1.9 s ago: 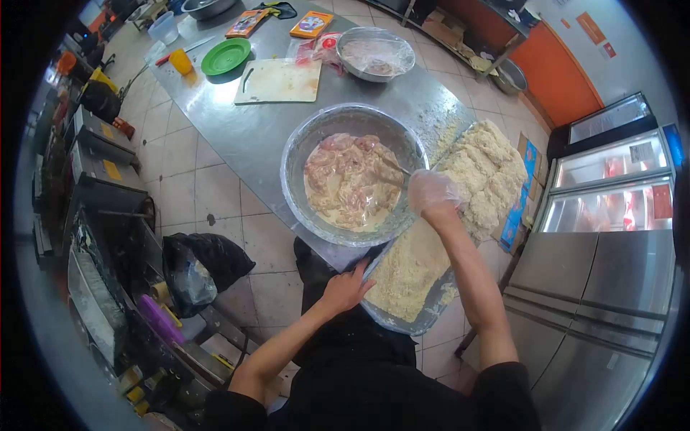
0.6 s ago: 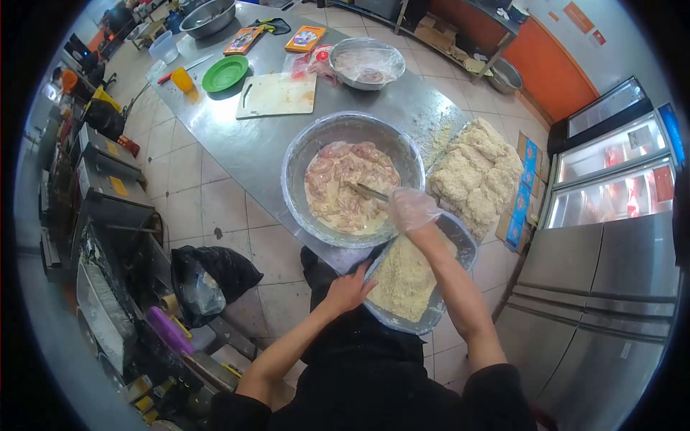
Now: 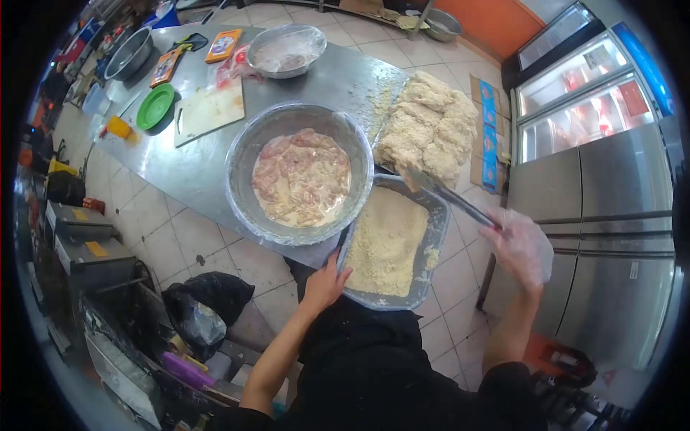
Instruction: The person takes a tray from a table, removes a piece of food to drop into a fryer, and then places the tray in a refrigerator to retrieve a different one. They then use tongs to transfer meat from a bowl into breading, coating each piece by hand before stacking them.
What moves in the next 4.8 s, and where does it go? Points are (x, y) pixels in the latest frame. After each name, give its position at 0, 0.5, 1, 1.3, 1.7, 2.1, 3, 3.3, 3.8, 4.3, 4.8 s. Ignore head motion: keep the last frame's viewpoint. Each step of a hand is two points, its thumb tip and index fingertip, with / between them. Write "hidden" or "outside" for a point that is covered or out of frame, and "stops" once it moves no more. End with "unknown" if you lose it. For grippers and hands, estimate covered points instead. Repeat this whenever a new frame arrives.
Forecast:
metal tongs with red handle: (458, 201) (368, 207) (327, 197) stops
battered chicken piece: (410, 179) (389, 213) (389, 213) (389, 213) (397, 208) (389, 228) (391, 226) (391, 226) hidden hidden hidden
right hand: (480, 227)/(483, 212) (401, 233)/(410, 208) (402, 231)/(404, 241) (393, 242)/(388, 246) (395, 198)/(397, 198) (380, 216)/(387, 224) (393, 241)/(406, 235) (394, 244)/(390, 247) (387, 219)/(392, 220) (385, 226)/(391, 230) (387, 263)/(387, 250)

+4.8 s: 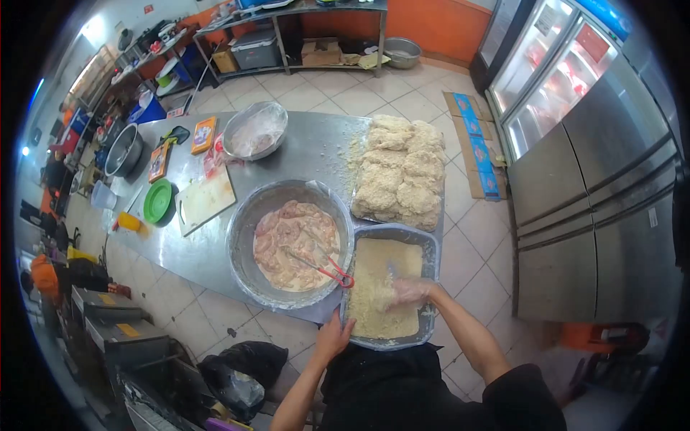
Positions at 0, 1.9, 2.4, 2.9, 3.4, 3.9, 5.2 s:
metal tongs with red handle: (320, 262) (320, 262) (320, 262) (320, 262) (320, 262) (320, 262) (307, 254)
left hand: (352, 318)/(337, 303) (355, 319)/(337, 304) (351, 322)/(340, 311) (342, 315)/(343, 301) (340, 336)/(330, 322) unknown
right hand: (386, 307)/(386, 294) (384, 160)/(383, 147) (379, 159)/(378, 139) (371, 164)/(377, 142) (365, 166)/(373, 141) (338, 195)/(340, 187) (323, 270)/(332, 261)

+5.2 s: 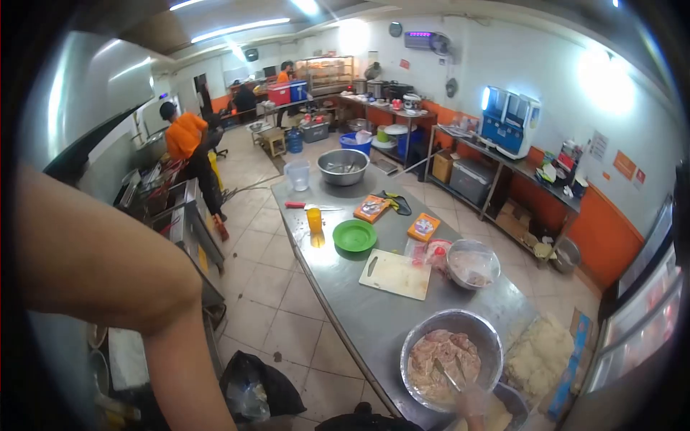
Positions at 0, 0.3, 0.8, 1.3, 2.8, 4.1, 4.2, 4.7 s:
metal tongs with red handle: (453, 376) (452, 374) (459, 374) (465, 381) (456, 369) (486, 379) (489, 373) (439, 372)
left hand: (132, 290)/(140, 271) (145, 287)/(153, 272) (149, 261)/(161, 256) (268, 356)/(268, 323) (353, 427)/outside outside outside outside
right hand: (456, 394)/(465, 392) (456, 390)/(467, 389) (470, 385)/(475, 385) (480, 395)/(485, 396) (466, 384)/(473, 378) (494, 395)/(494, 389) (494, 389)/(495, 382) (456, 382)/(455, 379)

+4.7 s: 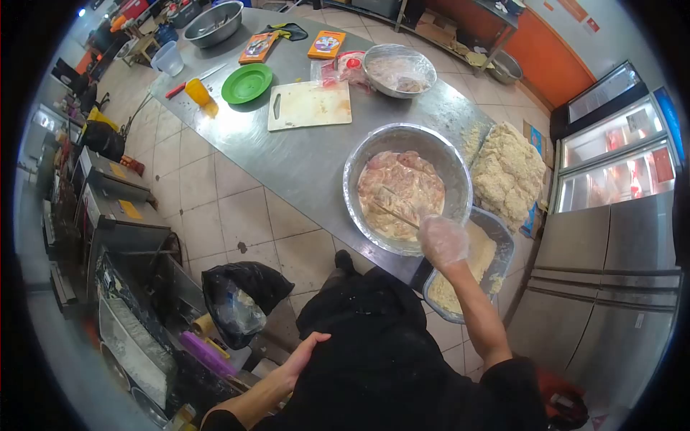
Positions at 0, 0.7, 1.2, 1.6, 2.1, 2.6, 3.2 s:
metal tongs with red handle: (399, 209) (398, 208) (445, 216) (532, 259) (495, 244) (427, 220) (427, 220)
battered chicken piece: hidden hidden (406, 202) (493, 232) (468, 253) stops
left hand: (328, 332)/(341, 342) (328, 329)/(341, 339) (333, 327)/(345, 337) (341, 324)/(347, 334) (331, 338)/(323, 344) (419, 290)/(409, 280) (446, 291)/(422, 268)
right hand: (425, 221)/(422, 216) (422, 213)/(426, 213) (476, 236)/(468, 214) (554, 294)/(555, 267) (508, 272)/(515, 250) (475, 261)/(477, 267) (489, 275)/(473, 268)

